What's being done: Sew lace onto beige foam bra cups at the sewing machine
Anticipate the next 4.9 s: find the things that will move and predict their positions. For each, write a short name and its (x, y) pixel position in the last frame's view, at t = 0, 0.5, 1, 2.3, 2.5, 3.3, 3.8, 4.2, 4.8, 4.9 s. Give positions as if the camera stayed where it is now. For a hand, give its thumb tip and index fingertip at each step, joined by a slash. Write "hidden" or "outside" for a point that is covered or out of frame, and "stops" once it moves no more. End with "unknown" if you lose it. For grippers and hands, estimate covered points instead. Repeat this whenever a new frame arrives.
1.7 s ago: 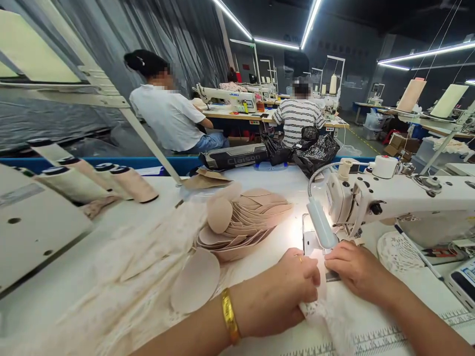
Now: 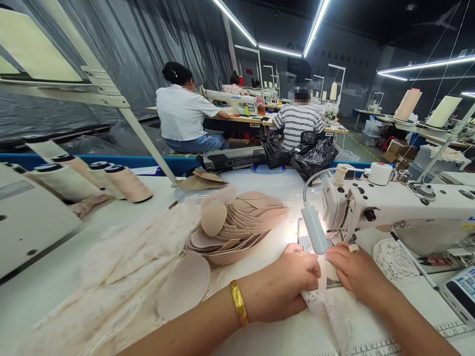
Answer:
beige foam bra cup with lace: (327, 289) (326, 290) (325, 282) (323, 269) (322, 269) (317, 268) (322, 269) (326, 264) (324, 259) (323, 259)
left hand: (305, 296)/(302, 304) (306, 291)/(302, 300) (304, 281)/(301, 290) unknown

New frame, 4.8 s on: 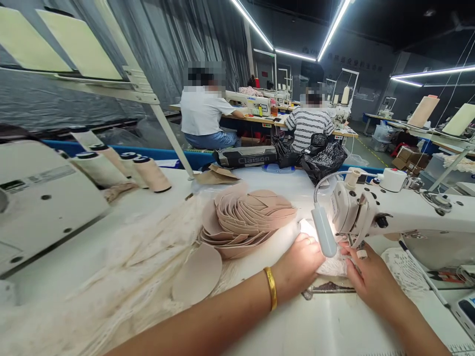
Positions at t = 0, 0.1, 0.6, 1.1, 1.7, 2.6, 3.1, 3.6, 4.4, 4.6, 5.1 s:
beige foam bra cup with lace: (330, 262) (329, 262) (326, 269) (327, 270) (324, 271) (322, 272) (321, 273) (321, 274) (320, 275) (319, 275) (323, 273)
left hand: (317, 264)/(320, 266) (317, 273)/(319, 268) (302, 293)/(313, 280) (307, 271)/(322, 264) (311, 268)/(323, 270) (313, 265)/(323, 267) (308, 268)/(318, 273) (310, 266)/(319, 273) (316, 264)/(314, 275) (316, 265)/(313, 275) (312, 265)/(321, 271)
right hand: (352, 258)/(341, 257) (352, 260)/(340, 256) (348, 268)/(340, 276) (349, 269)/(331, 264) (344, 277)/(328, 279) (344, 285)/(323, 286) (345, 289)/(323, 287) (344, 289)/(324, 285) (341, 285)/(321, 286) (342, 285)/(321, 285) (345, 281)/(327, 279)

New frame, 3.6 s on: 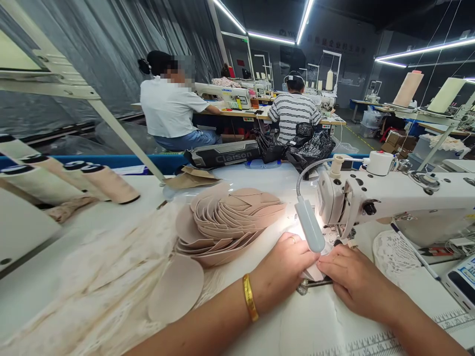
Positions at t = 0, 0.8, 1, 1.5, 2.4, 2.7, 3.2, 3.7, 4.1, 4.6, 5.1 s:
beige foam bra cup with lace: (315, 267) (314, 269) (313, 269) (316, 266) (322, 260) (323, 259) (324, 260) (319, 255) (318, 255) (315, 247) (303, 231)
right hand: (339, 279)/(318, 279) (336, 276)/(316, 279) (336, 275)/(315, 279) (340, 270)/(322, 271) (342, 255)/(328, 253) (342, 247)/(334, 244) (342, 247)/(334, 244) (339, 265)/(331, 273) (336, 265)/(329, 275) (334, 257)/(324, 260) (341, 262)/(337, 264)

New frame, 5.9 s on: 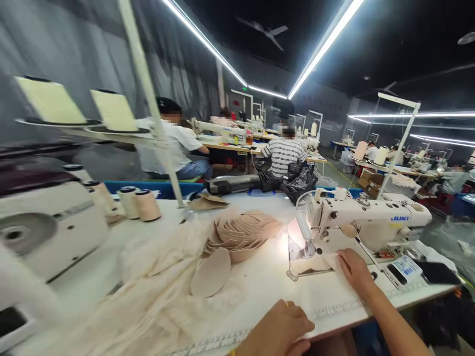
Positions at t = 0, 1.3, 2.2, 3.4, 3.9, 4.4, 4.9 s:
beige foam bra cup: (211, 273) (211, 273) (216, 279) hidden hidden hidden (298, 264)
cream lace piece: (353, 272) (262, 336) (287, 300) hidden hidden hidden (298, 267)
left hand: (307, 340)/(315, 333) (258, 302)/(245, 308) (206, 272)/(206, 273) (263, 271)/(258, 279) unknown
right hand: (341, 255)/(335, 254) (277, 306)/(279, 304) (301, 261)/(300, 269) unknown

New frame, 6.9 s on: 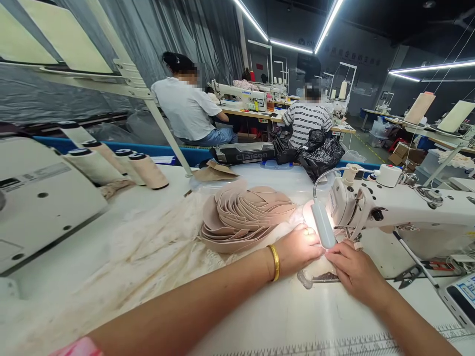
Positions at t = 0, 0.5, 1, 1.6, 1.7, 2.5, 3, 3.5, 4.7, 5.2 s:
beige foam bra cup: (318, 263) (318, 261) (318, 259) (301, 347) (295, 337) (304, 330) (310, 325) (306, 309) (326, 271) (326, 270)
cream lace piece: (318, 268) (318, 266) (316, 263) (292, 344) (287, 338) (297, 332) (303, 326) (306, 314) (334, 301) (335, 301)
right hand: (340, 262)/(325, 262) (341, 257)/(326, 254) (322, 262)/(324, 247) (333, 316)/(318, 280) (335, 317)/(322, 274) (315, 333)/(331, 279) (322, 330)/(335, 277) (322, 347)/(335, 276) (341, 259)/(331, 264) (341, 259)/(332, 265)

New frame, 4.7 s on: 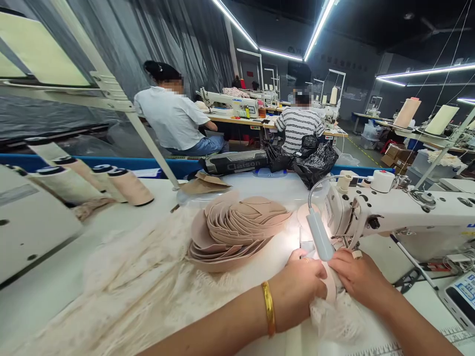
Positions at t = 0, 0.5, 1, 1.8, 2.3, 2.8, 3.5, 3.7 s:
beige foam bra cup: (327, 282) (326, 281) (324, 275) (320, 272) (319, 272) (320, 274) (323, 268) (324, 267)
cream lace piece: (336, 313) (337, 313) (330, 297) (325, 284) (322, 283) (322, 285) (327, 278) (327, 275)
left hand: (313, 306)/(319, 312) (313, 304)/(316, 311) (312, 288)/(314, 294) (303, 274)/(302, 279) (307, 272)/(305, 278) (307, 275)/(310, 278) unknown
right hand: (341, 267)/(331, 273) (341, 267)/(332, 275) (342, 265)/(330, 268) (344, 270)/(334, 277) (342, 271)/(323, 268) (342, 272)/(326, 273) (347, 257)/(335, 258) (347, 254)/(338, 258)

